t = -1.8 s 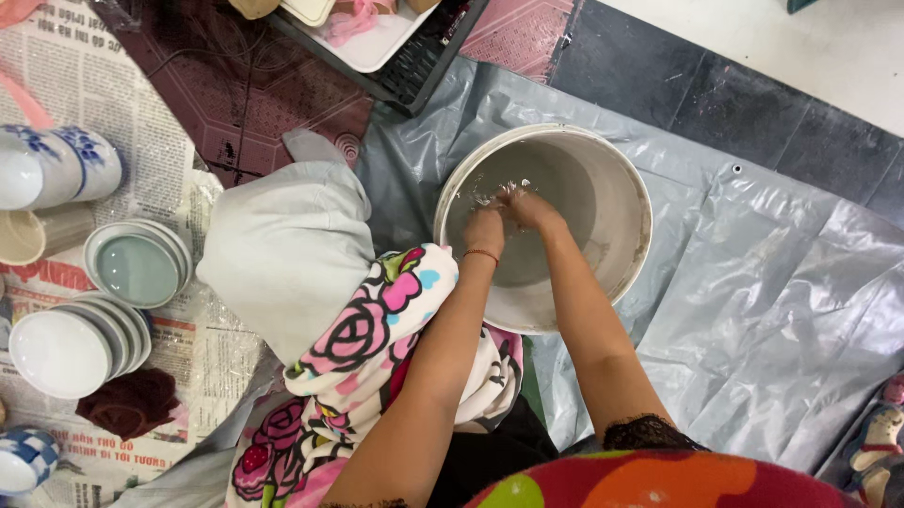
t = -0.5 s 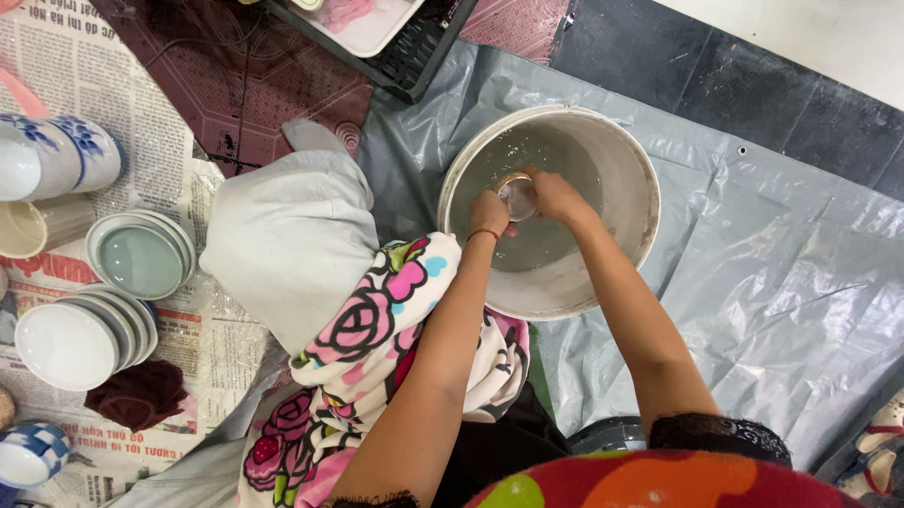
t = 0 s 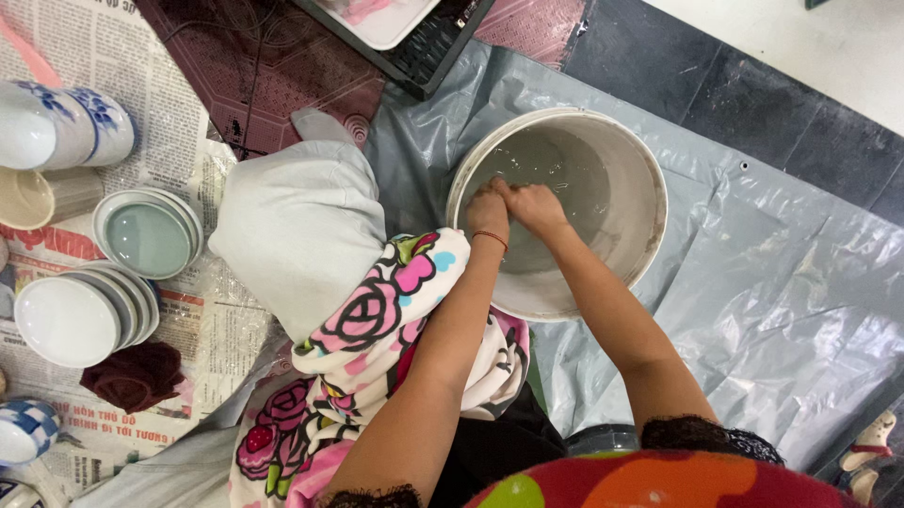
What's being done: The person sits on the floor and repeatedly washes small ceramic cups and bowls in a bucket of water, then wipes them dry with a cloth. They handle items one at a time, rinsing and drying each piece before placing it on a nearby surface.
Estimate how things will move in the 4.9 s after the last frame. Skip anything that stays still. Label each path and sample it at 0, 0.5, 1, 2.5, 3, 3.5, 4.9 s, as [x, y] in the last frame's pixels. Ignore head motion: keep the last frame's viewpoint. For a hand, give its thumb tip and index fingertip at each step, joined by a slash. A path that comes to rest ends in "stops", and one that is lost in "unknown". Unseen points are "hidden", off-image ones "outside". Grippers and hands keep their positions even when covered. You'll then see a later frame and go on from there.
tan ceramic cup with white interior: [519, 194] [516, 192] [513, 189] [512, 172] [571, 188] [606, 231] [145, 447]
left hand: [490, 197]/[489, 195] [498, 198]/[495, 185] [505, 198]/[507, 177] [498, 167]/[493, 171] [530, 170]/[536, 168] [582, 243]/[579, 209] [157, 445]/[148, 420]
right hand: [508, 202]/[504, 187] [512, 197]/[505, 180] [513, 184]/[513, 173] [522, 180]/[525, 159] [552, 207]/[595, 180] [608, 229]/[575, 211] [112, 479]/[120, 443]

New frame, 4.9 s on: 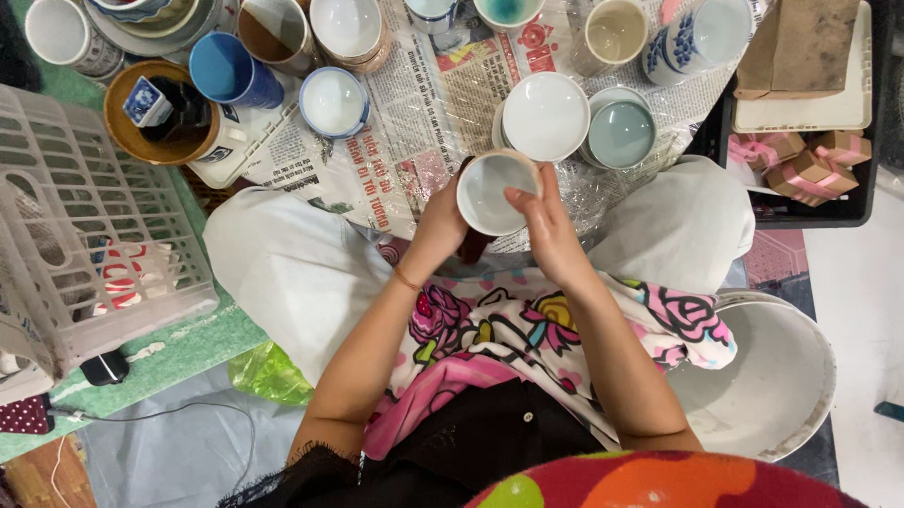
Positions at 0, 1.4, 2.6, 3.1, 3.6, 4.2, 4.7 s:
tan ceramic cup with white interior: [499, 193] [488, 245] [488, 225] [467, 227] [472, 207] [504, 202] [508, 207]
dark maroon cloth: [473, 243] [462, 189] [460, 210] [463, 197] [451, 211] [489, 217] [502, 215]
left hand: [478, 195]/[481, 173] [461, 168]/[431, 185] [474, 216]/[498, 179] [435, 199]/[463, 182] [451, 183]/[483, 174] [489, 211]/[492, 175] [495, 213]/[500, 186]
right hand: [519, 196]/[513, 177] [504, 237]/[496, 216] [511, 225]/[524, 196] [532, 202]/[507, 204] [528, 208]/[520, 214] [516, 206]/[520, 182] [525, 214]/[531, 192]

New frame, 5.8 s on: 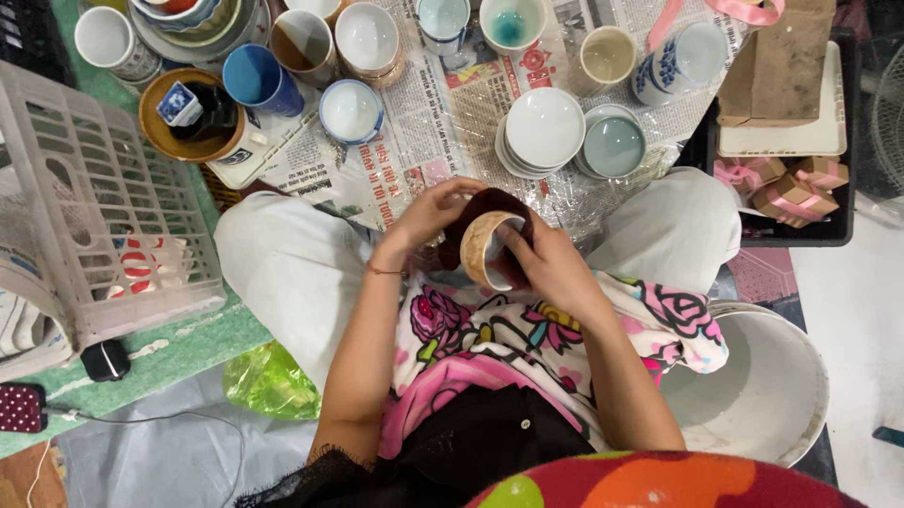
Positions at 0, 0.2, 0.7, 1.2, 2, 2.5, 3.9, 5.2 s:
tan ceramic cup with white interior: [493, 250] [492, 251] [468, 209] [456, 211] [466, 211] [464, 217] [458, 212] [483, 201]
dark maroon cloth: [483, 212] [476, 221] [510, 231] [501, 212] [483, 197] [493, 240] [481, 228] [504, 189]
left hand: [472, 204]/[483, 187] [438, 184]/[462, 164] [435, 174]/[484, 176] [448, 172]/[487, 173] [446, 180]/[479, 178] [458, 217]/[475, 183] [430, 211]/[454, 178] [457, 174]/[487, 168]
right hand: [503, 230]/[506, 222] [507, 230]/[519, 224] [494, 214]/[526, 206] [488, 237]/[523, 197] [466, 260]/[477, 227] [486, 206]/[484, 216] [489, 228]/[476, 216] [485, 236]/[479, 197]

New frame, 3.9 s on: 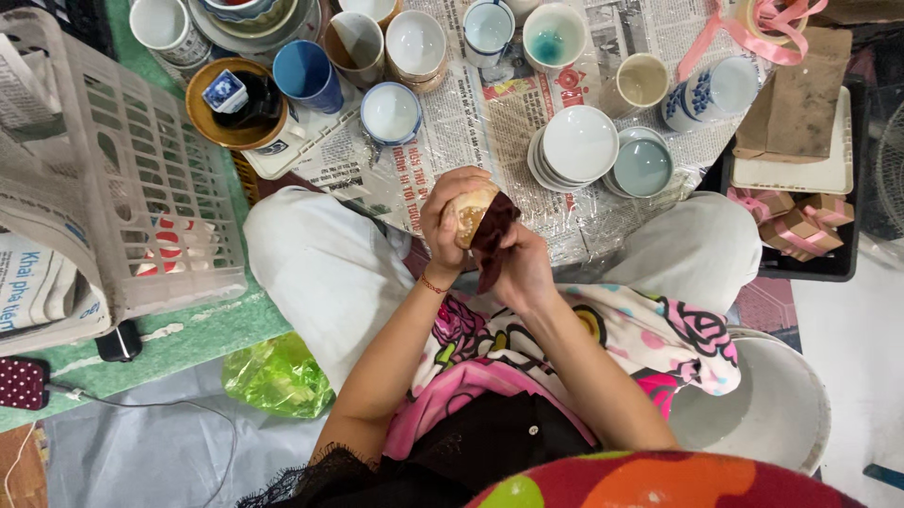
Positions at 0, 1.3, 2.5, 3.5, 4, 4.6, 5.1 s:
tan ceramic cup with white interior: [476, 216] [497, 208] [500, 237] [499, 298] [504, 280] [542, 221] [532, 218]
dark maroon cloth: [494, 234] [519, 197] [596, 233] [536, 251] [549, 245] [588, 236] [580, 232]
left hand: [450, 213]/[473, 183] [474, 181]/[503, 177] [474, 195]/[533, 163] [518, 205]/[565, 218] [509, 193]/[572, 203] [532, 241]/[539, 210] [525, 236]/[538, 218]
right hand: [502, 235]/[490, 222] [498, 242]/[495, 203] [583, 240]/[638, 195] [517, 278]/[522, 235] [523, 262]/[530, 226] [563, 237]/[590, 208] [554, 221]/[585, 205]

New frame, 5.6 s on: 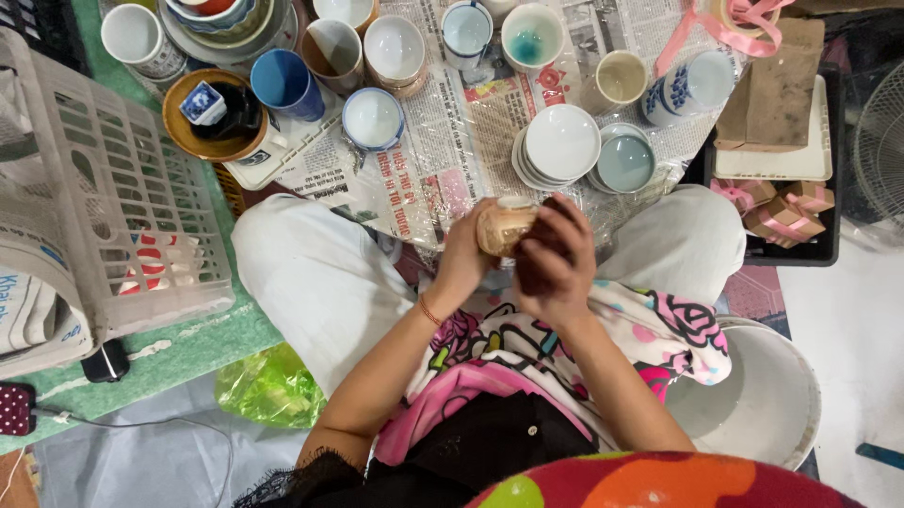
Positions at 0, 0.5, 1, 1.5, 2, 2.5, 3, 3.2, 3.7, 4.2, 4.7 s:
tan ceramic cup with white interior: [506, 230] [489, 237] [483, 241] [426, 181] [392, 126] [366, 95] [361, 87] stops
dark maroon cloth: [540, 254] [498, 230] [515, 239] [499, 207] [491, 208] stops
white cup with teal center: [533, 38] [533, 38] [533, 38] [533, 38] [533, 38] [533, 38] [533, 38] [533, 38] [533, 38] [533, 38] [511, 34]
left hand: [512, 239]/[512, 209] [487, 232]/[494, 211] [472, 223]/[485, 200] [407, 194]/[404, 165] [375, 149]/[379, 155] [347, 137]/[345, 123] [452, 164]/[444, 130] [499, 178]/[493, 146] [500, 154]/[482, 121] [526, 134]/[506, 112] [502, 51]/[497, 67]
right hand: [513, 267]/[526, 242] [486, 241]/[490, 209] [511, 247]/[514, 227] [480, 227]/[489, 187] [406, 128]/[414, 114] [378, 92]/[391, 84] [447, 130]/[449, 99] [544, 128]/[546, 101] [572, 169]/[562, 189] [549, 179]/[544, 182] [596, 146]/[593, 149]

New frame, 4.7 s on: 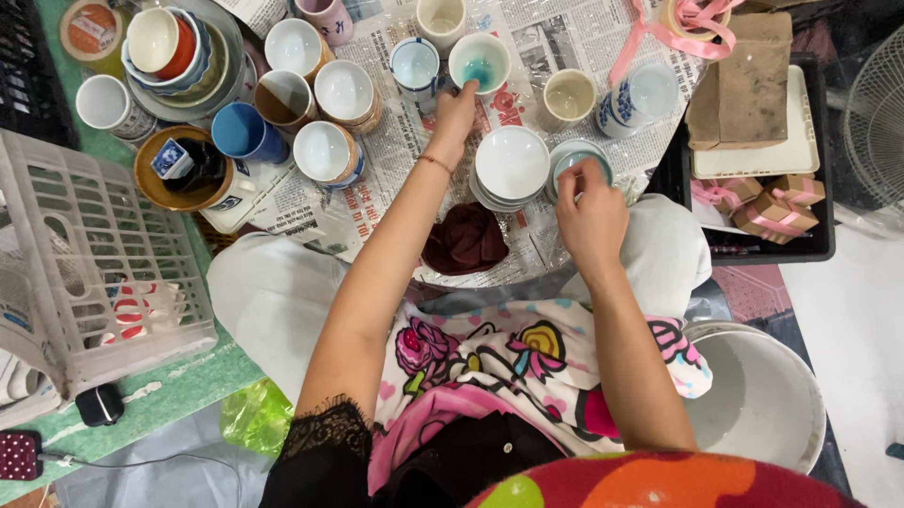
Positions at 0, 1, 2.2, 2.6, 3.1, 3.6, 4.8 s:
white cup with teal center: [479, 63] [712, 250] [705, 388] [700, 388] [695, 387] [696, 377] hidden
left hand: [475, 79]/[474, 94] [636, 246]/[660, 190] [689, 374]/[692, 360] [670, 364]/[671, 361] [662, 359]/[656, 356] [634, 367]/[631, 359] [651, 363]/[646, 356]
right hand: [568, 172]/[567, 175] [693, 256]/[707, 221] [671, 378]/[658, 386] [667, 373]/[664, 380] [670, 387]/[672, 377] [685, 383]/[691, 372] [681, 377]/[678, 368]

